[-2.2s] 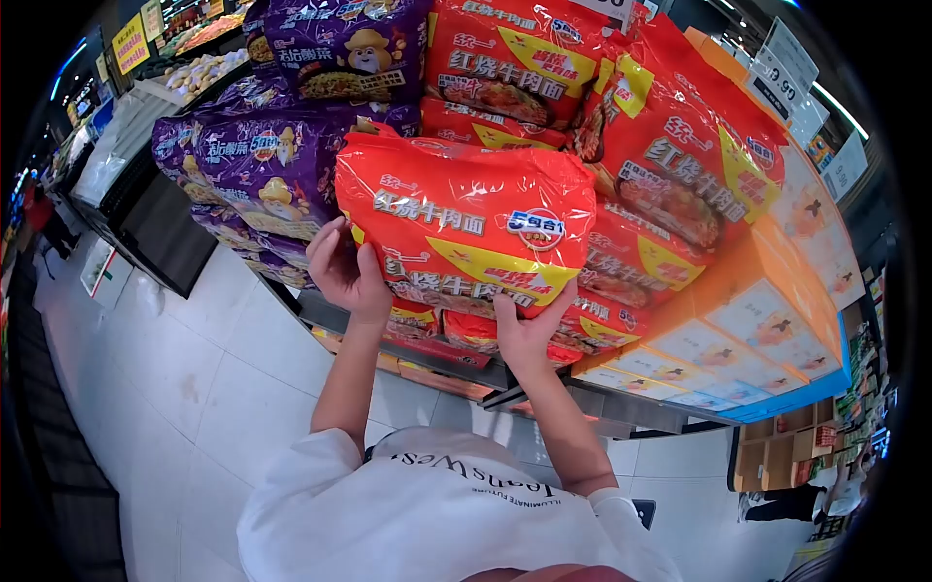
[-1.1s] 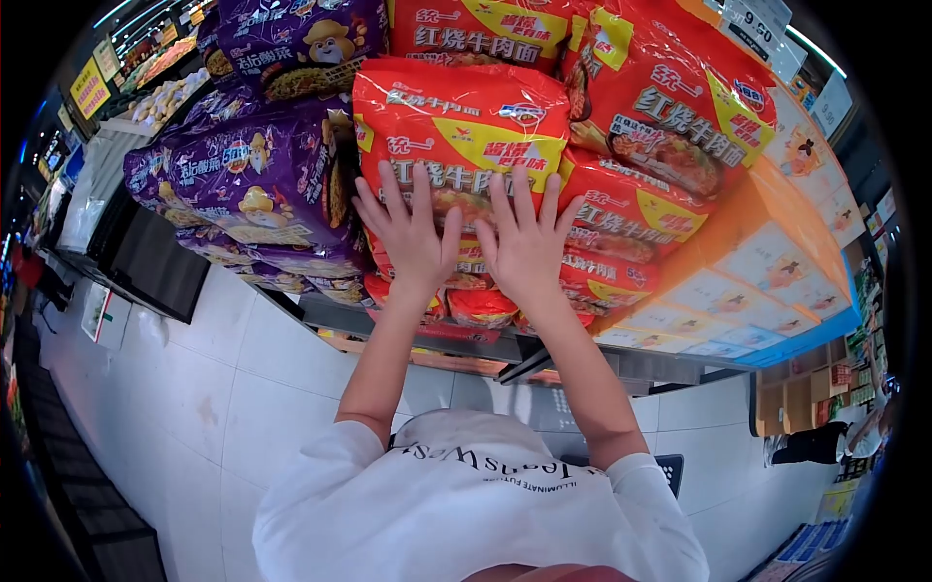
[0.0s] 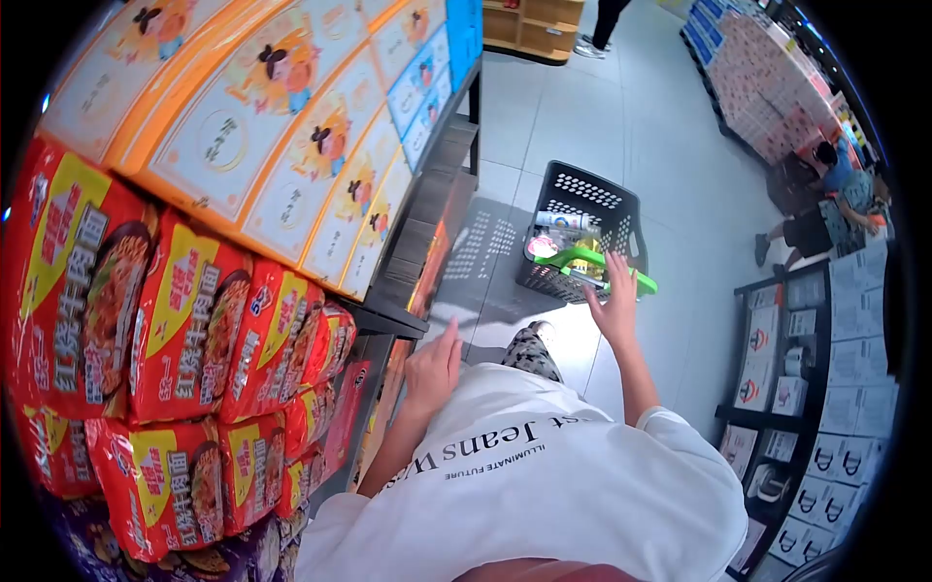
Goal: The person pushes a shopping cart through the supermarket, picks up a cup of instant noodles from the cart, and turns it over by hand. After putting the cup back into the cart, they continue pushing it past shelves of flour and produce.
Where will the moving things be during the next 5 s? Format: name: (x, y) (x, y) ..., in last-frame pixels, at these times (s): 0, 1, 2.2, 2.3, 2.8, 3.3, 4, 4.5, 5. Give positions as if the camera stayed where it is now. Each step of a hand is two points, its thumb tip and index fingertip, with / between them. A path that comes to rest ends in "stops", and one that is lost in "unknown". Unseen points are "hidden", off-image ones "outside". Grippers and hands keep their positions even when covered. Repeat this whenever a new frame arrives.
black shopping cart with green handle: (582, 236) (603, 212) (597, 144) (595, 141) (589, 128) (570, 104) (530, 73) (505, 61) (473, 54)
left hand: (458, 351)/(450, 321) (619, 245)/(600, 248) (627, 159)/(610, 168) (632, 153)/(612, 164) (641, 130)/(626, 147) (622, 98)/(613, 115) (577, 60)/(568, 76) (549, 45)/(544, 58) (514, 28)/(511, 42)
right hand: (589, 288)/(609, 255) (629, 267)/(622, 252) (638, 171)/(631, 166) (638, 168)/(631, 162) (645, 151)/(643, 150) (630, 115)/(627, 114) (589, 71)/(581, 71) (561, 53)/(554, 52) (526, 37)/(519, 38)

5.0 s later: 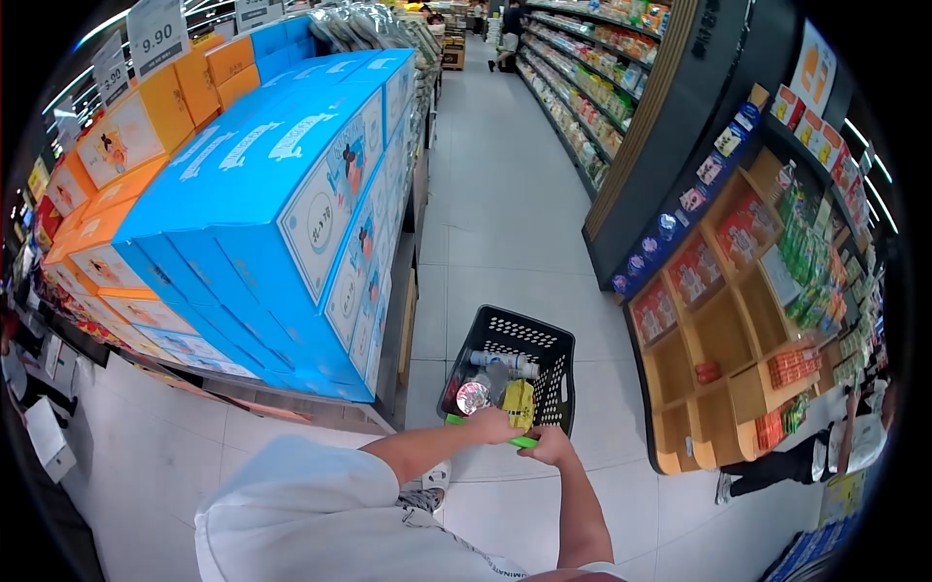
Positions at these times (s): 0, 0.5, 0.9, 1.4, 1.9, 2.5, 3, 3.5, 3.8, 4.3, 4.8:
black shopping cart with green handle: (510, 377) (515, 325) (514, 302) (518, 288) (516, 278) (499, 240) (488, 206) (482, 187) (483, 179) (487, 164) (493, 152)
left hand: (522, 432)/(497, 434) (538, 374)/(516, 380) (547, 343)/(526, 352) (557, 319)/(536, 333) (555, 301)/(536, 314) (536, 261)/(519, 274) (513, 230)/(501, 243) (500, 207)/(488, 219) (497, 196)/(485, 206) (493, 179)/(484, 188) (493, 166)/(484, 176)
right hand: (522, 454)/(528, 442) (540, 397)/(543, 385) (552, 365)/(552, 354) (562, 341)/(558, 333) (563, 321)/(560, 317) (544, 281)/(542, 276) (523, 244)/(521, 242) (508, 221)/(508, 220) (504, 209)/(504, 211) (500, 191)/(500, 194) (499, 178)/(498, 183)

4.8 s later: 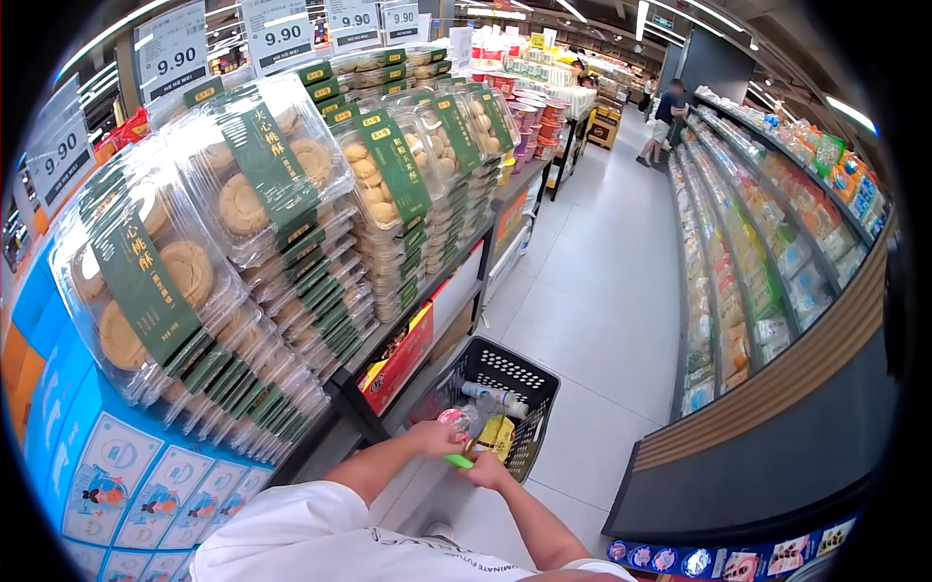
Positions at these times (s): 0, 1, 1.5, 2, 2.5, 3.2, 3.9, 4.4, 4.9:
black shopping cart with green handle: (492, 407) (514, 339) (530, 297) (544, 279) (563, 265) (570, 248) (573, 232) (571, 224) (572, 217)
left hand: (462, 449)/(448, 445) (498, 378)/(487, 378) (524, 329)/(513, 331) (540, 307)/(530, 309) (550, 286)/(540, 289) (559, 262)/(550, 265) (565, 240)/(559, 242) (572, 237)/(564, 239) (581, 233)/(571, 237)
right hand: (458, 474)/(463, 466) (495, 398)/(502, 395) (524, 346)/(526, 346) (539, 326)/(541, 327) (548, 308)/(548, 307) (555, 284)/(556, 288) (564, 263)/(564, 268) (574, 254)/(573, 257) (584, 250)/(584, 252)

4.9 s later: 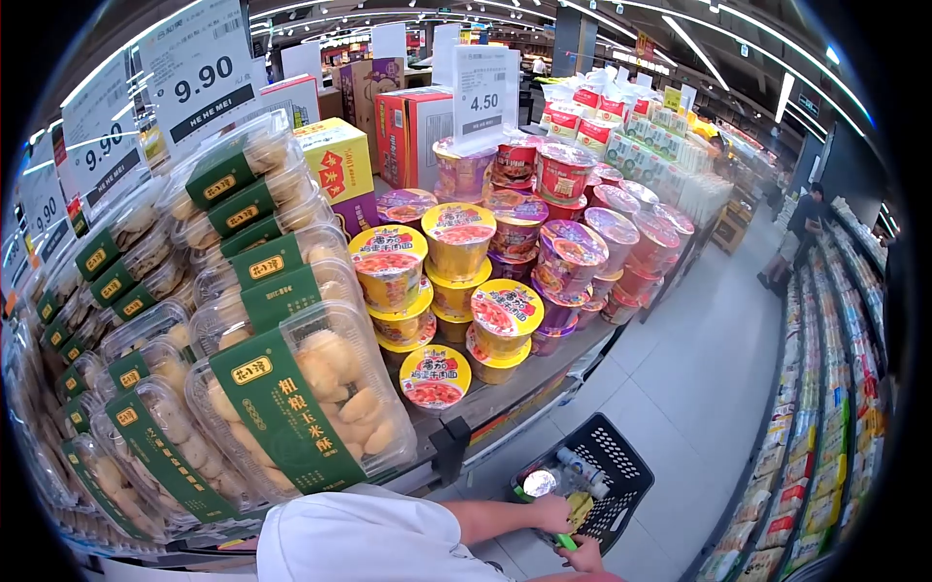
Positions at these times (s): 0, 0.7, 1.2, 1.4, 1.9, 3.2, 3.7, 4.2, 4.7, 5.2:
black shopping cart with green handle: (584, 482) (607, 457) (632, 441) (642, 432) (650, 402) (650, 384) (665, 370) (687, 341) (694, 323) (684, 300)
left hand: (569, 529)/(555, 519) (600, 504)/(587, 497) (623, 479)/(610, 476) (632, 469)/(619, 466) (640, 439)/(629, 437) (653, 428)/(642, 426) (665, 408)/(654, 406) (689, 370)/(677, 370) (702, 350)/(691, 353) (698, 325)/(687, 332)
right hand: (556, 552)/(562, 545) (591, 527)/(595, 520) (614, 504)/(612, 497) (624, 492)/(621, 488) (631, 464)/(634, 461) (649, 450)/(651, 445) (663, 427)/(663, 425) (686, 391)/(684, 389) (704, 367)/(700, 366) (705, 338)/(701, 335)

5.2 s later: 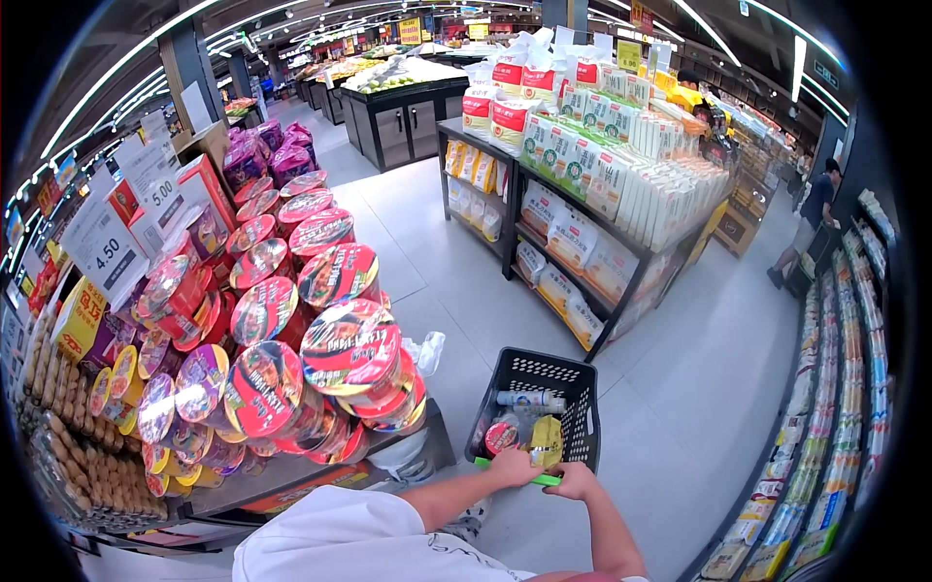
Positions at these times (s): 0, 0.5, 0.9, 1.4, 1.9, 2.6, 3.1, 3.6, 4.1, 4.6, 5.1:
black shopping cart with green handle: (536, 416) (536, 379) (536, 349) (531, 314) (520, 292) (487, 262) (470, 248) (465, 242) (461, 239) (459, 236) (455, 233)
left hand: (541, 469)/(522, 470) (554, 422)/(537, 426) (559, 382)/(544, 389) (563, 333)/(549, 344) (554, 299)/(543, 312) (519, 258)/(508, 272) (500, 241)/(491, 254) (494, 232)/(486, 244) (490, 228)/(483, 240) (489, 227)/(481, 239) (485, 222)/(478, 233)
right hand: (546, 493)/(552, 478) (562, 445)/(567, 431) (569, 404)/(571, 394) (576, 350)/(571, 343) (570, 310)/(564, 305) (534, 270)/(529, 266) (515, 250)/(511, 249) (509, 241)/(505, 239) (506, 240)/(502, 238) (503, 233)/(499, 232) (498, 229)/(495, 227)

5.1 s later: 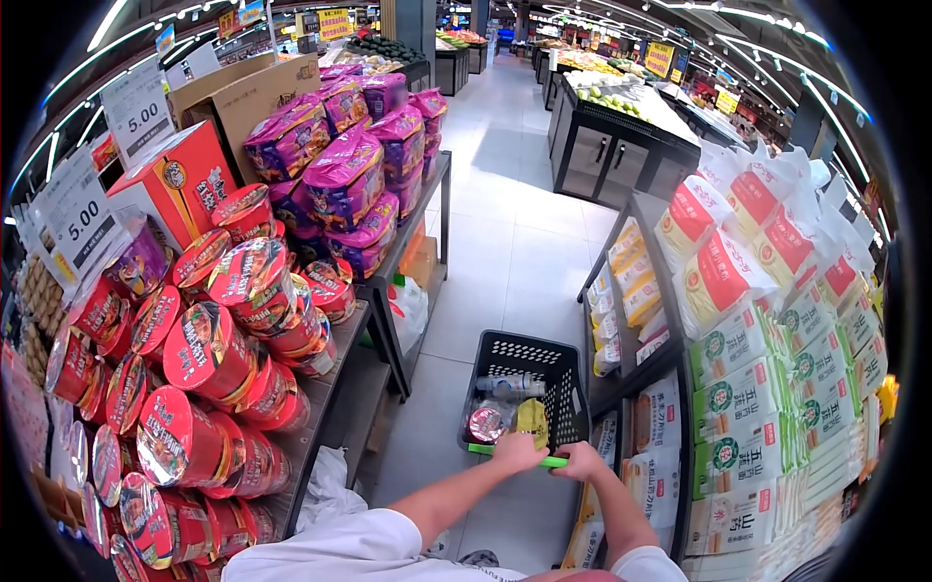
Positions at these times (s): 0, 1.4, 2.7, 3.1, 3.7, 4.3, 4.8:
black shopping cart with green handle: (526, 393) (531, 340) (519, 339) (521, 369) stops
red instant noodle cup: (486, 423) (486, 423) (486, 423) (486, 423) (486, 423) (488, 426) (510, 412)
left hand: (546, 451)/(526, 450) (553, 378)/(538, 385) (496, 372)/(492, 372) (492, 382)/(488, 388) (483, 387)/(470, 396) (475, 380)/(474, 388) (490, 361)/(489, 368)
right hand: (553, 473)/(556, 459) (564, 403)/(561, 391) (563, 382)/(545, 377) (517, 373)/(519, 378) (498, 392)/(508, 392) (490, 377)/(497, 376) (514, 353)/(518, 358)

